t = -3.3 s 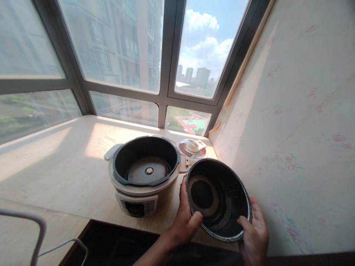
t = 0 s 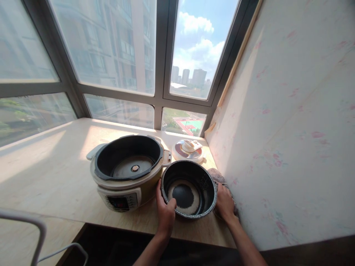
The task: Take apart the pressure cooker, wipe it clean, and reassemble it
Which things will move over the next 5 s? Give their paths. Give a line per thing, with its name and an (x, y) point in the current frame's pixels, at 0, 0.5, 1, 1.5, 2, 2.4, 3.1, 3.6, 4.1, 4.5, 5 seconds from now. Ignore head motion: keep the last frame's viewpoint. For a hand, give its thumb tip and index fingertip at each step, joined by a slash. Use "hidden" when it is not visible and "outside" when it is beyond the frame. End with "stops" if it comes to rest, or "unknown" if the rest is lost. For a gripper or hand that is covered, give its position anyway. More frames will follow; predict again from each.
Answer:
black-lined copper-colored inner pot: (189, 189) (188, 189) (189, 190) (189, 190) (189, 191) (188, 190) (188, 192) (192, 191) (190, 193) (194, 194) (193, 192)
gray patterned cloth: (223, 189) (224, 185) (225, 177) (217, 194) (225, 196) (234, 197) (188, 182) (168, 182) (181, 194) (188, 174) (173, 181)
left hand: (173, 198)/(160, 180) (171, 198)/(161, 180) (172, 199)/(161, 180) (171, 199)/(161, 180) (171, 198)/(161, 180) (171, 197)/(161, 179) (163, 190)/(162, 179) (160, 194)/(165, 185) (167, 193)/(164, 180) (173, 195)/(167, 178) (173, 195)/(166, 178)

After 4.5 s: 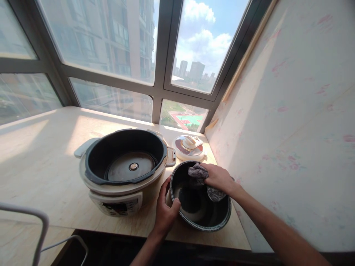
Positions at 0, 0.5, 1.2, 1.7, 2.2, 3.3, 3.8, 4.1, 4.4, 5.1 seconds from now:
gray patterned cloth: (204, 180) (181, 185) (196, 190) (191, 195) (192, 191) (194, 200) (194, 196) (194, 199) (193, 200) (197, 202)
left hand: (177, 197)/(170, 178) (177, 197)/(168, 178) (177, 197)/(174, 174) (177, 198)/(177, 179) (176, 198)/(179, 181) (176, 196)/(179, 181) (176, 196)/(180, 183) (176, 196)/(180, 184) (176, 197)/(178, 182) (176, 195)/(176, 180)
right hand: (206, 179)/(198, 169) (183, 206)/(174, 197) (195, 187)/(188, 179) (182, 205)/(172, 195) (196, 202)/(185, 194) (190, 209)/(179, 199) (191, 192)/(182, 186) (194, 199)/(182, 185) (192, 198)/(182, 183) (190, 199)/(178, 189)

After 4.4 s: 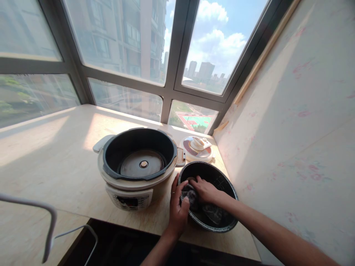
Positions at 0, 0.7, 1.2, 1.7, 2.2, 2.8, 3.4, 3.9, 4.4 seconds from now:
gray patterned cloth: (201, 202) (205, 204) (201, 201) (217, 228) (210, 182) (190, 185) (220, 196) (236, 215) (204, 192)
left hand: (184, 197)/(187, 183) (185, 195)/(185, 180) (175, 192)/(179, 178) (183, 192)/(179, 177) (184, 193)/(179, 176) (183, 195)/(179, 177) (183, 192)/(179, 177) stops
right hand: (199, 200)/(190, 184) (198, 201)/(186, 189) (193, 200)/(183, 181) (218, 223)/(200, 220) (215, 179)/(203, 172) (193, 178)/(182, 172) (229, 188)/(213, 177) (238, 207)/(231, 195) (203, 186)/(195, 174)

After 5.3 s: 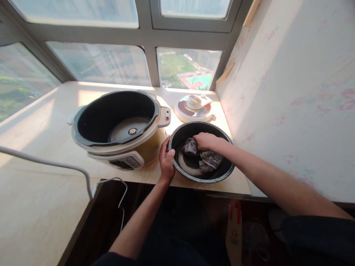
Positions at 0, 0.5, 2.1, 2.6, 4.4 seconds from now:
gray patterned cloth: (201, 155) (201, 168) (255, 156) (246, 169) (255, 154)
left hand: (173, 150)/(172, 137) (173, 149)/(172, 137) (172, 149)/(170, 139) (208, 173)/(211, 165) (200, 156)/(195, 158)
right hand: (199, 150)/(195, 145) (194, 172)/(186, 169) (256, 150)/(257, 144) (234, 178)/(241, 165) (235, 152)/(243, 143)

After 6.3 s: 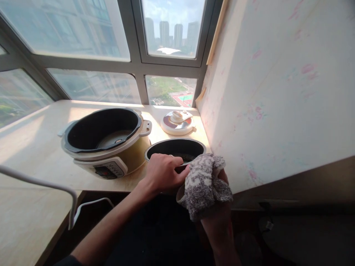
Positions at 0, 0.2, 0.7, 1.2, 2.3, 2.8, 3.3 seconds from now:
black-lined copper-colored inner pot: (176, 161) (176, 166) (172, 167) (176, 168) (173, 164) (175, 160) (180, 165)
gray patterned cloth: hidden hidden hidden (220, 163) (213, 167) (216, 165) (219, 163)
left hand: (190, 164)/(174, 173) (182, 158)/(164, 169) (163, 146)/(146, 162) (156, 142)/(158, 159) (155, 140)/(155, 155) (153, 137)/(153, 150) (153, 142)/(162, 157)

